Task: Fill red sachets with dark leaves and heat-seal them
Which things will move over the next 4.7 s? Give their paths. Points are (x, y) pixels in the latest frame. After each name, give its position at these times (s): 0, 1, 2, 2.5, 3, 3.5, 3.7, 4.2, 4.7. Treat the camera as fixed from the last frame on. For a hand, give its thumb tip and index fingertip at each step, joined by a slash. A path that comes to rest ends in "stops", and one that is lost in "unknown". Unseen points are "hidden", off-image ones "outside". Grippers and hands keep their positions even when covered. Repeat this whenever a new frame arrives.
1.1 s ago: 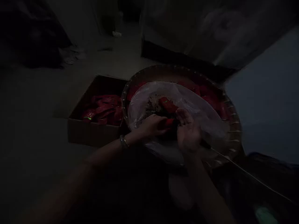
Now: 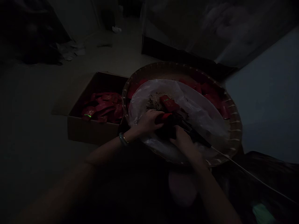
red sachet: (164, 118) (165, 118) (168, 122) (167, 121) (166, 120) (163, 117) (167, 120) (169, 125) (171, 123)
left hand: (163, 123)/(165, 115) (163, 124)/(166, 115) (166, 129)/(170, 120) (165, 129)/(169, 119) (165, 128)/(167, 117) (164, 124)/(166, 113) (165, 127)/(168, 116) (166, 134)/(166, 129) (167, 120)/(163, 127)
right hand: (171, 139)/(172, 129) (171, 135)/(166, 128) (185, 128)/(184, 124) (187, 121)/(180, 118) (193, 125)/(186, 123) (184, 126)/(179, 122) (171, 128)/(178, 115) (178, 122)/(177, 120) (179, 122)/(178, 124)

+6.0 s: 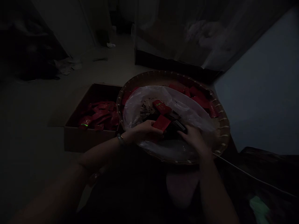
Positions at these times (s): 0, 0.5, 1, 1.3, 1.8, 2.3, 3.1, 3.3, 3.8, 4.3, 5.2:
red sachet: (162, 124) (169, 129) (169, 130) (169, 130) (168, 132) (168, 132) (162, 125) (163, 125) (164, 126) (165, 131) (147, 122)
black corded heat sealer: (180, 126) (182, 126) (182, 126) (186, 128) (181, 127) (182, 128) (177, 130) (176, 130) (190, 137) stops
left hand: (165, 133)/(164, 129) (171, 139)/(170, 134) (172, 140)/(170, 136) (171, 141)/(169, 137) (171, 142)/(170, 138) (171, 142)/(169, 138) (167, 134)/(164, 129) (167, 136)/(164, 131) (166, 137)/(164, 132) (166, 141)/(164, 136) (150, 123)/(149, 121)
right hand: (179, 130)/(179, 124) (180, 130)/(178, 124) (178, 128)/(177, 124) (184, 127)/(182, 123) (176, 129)/(176, 124) (176, 129)/(176, 124) (174, 136)/(176, 127) (174, 136)/(176, 126) (173, 120)/(170, 117) (168, 120)/(166, 122) (174, 122)/(171, 120)

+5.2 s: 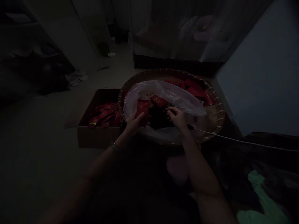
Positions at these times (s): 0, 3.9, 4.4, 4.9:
left hand: (144, 112)/(145, 111) (153, 105)/(156, 104) (150, 107)/(154, 105) (150, 101)/(148, 93)
right hand: (167, 110)/(165, 110) (158, 106)/(158, 100) unknown

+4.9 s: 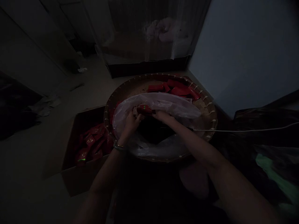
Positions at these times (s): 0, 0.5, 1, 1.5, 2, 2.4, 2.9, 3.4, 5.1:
red sachet: (145, 111) (150, 125) (151, 129) (152, 129) (152, 126) (152, 129) (149, 129) (149, 125) (137, 123)
left hand: (141, 115)/(136, 107) (148, 127)/(149, 125) (148, 129)/(150, 127) (148, 130)/(150, 127) (145, 127)/(145, 126) (143, 126)/(144, 125) (145, 131)/(147, 122) (144, 131)/(144, 123) (139, 126)/(135, 117)

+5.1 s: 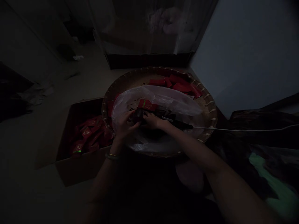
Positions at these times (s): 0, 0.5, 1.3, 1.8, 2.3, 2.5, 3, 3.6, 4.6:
left hand: (139, 121)/(135, 111) (139, 121)/(136, 111) (140, 122)/(138, 112) (141, 123)/(140, 113) (143, 125)/(143, 115) stops
right hand: (142, 127)/(142, 114) (144, 130)/(140, 125) (150, 128)/(144, 127) (153, 127)/(148, 125) (158, 120)/(155, 117) (153, 116)/(151, 113) (150, 115)/(145, 112) (152, 138)/(145, 132) (155, 118)/(151, 116)

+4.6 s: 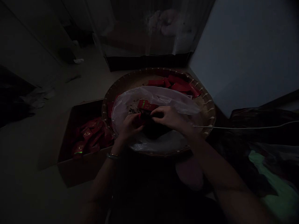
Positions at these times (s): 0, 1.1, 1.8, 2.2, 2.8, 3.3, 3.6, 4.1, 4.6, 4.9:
right hand: (153, 118)/(149, 116) (153, 126)/(149, 124) (150, 122)/(147, 122) (154, 117)/(151, 115) (156, 119)/(152, 116) (157, 126)/(150, 126) (157, 128)/(148, 125) (155, 127)/(149, 128) (153, 135)/(145, 132) (152, 131)/(149, 133)

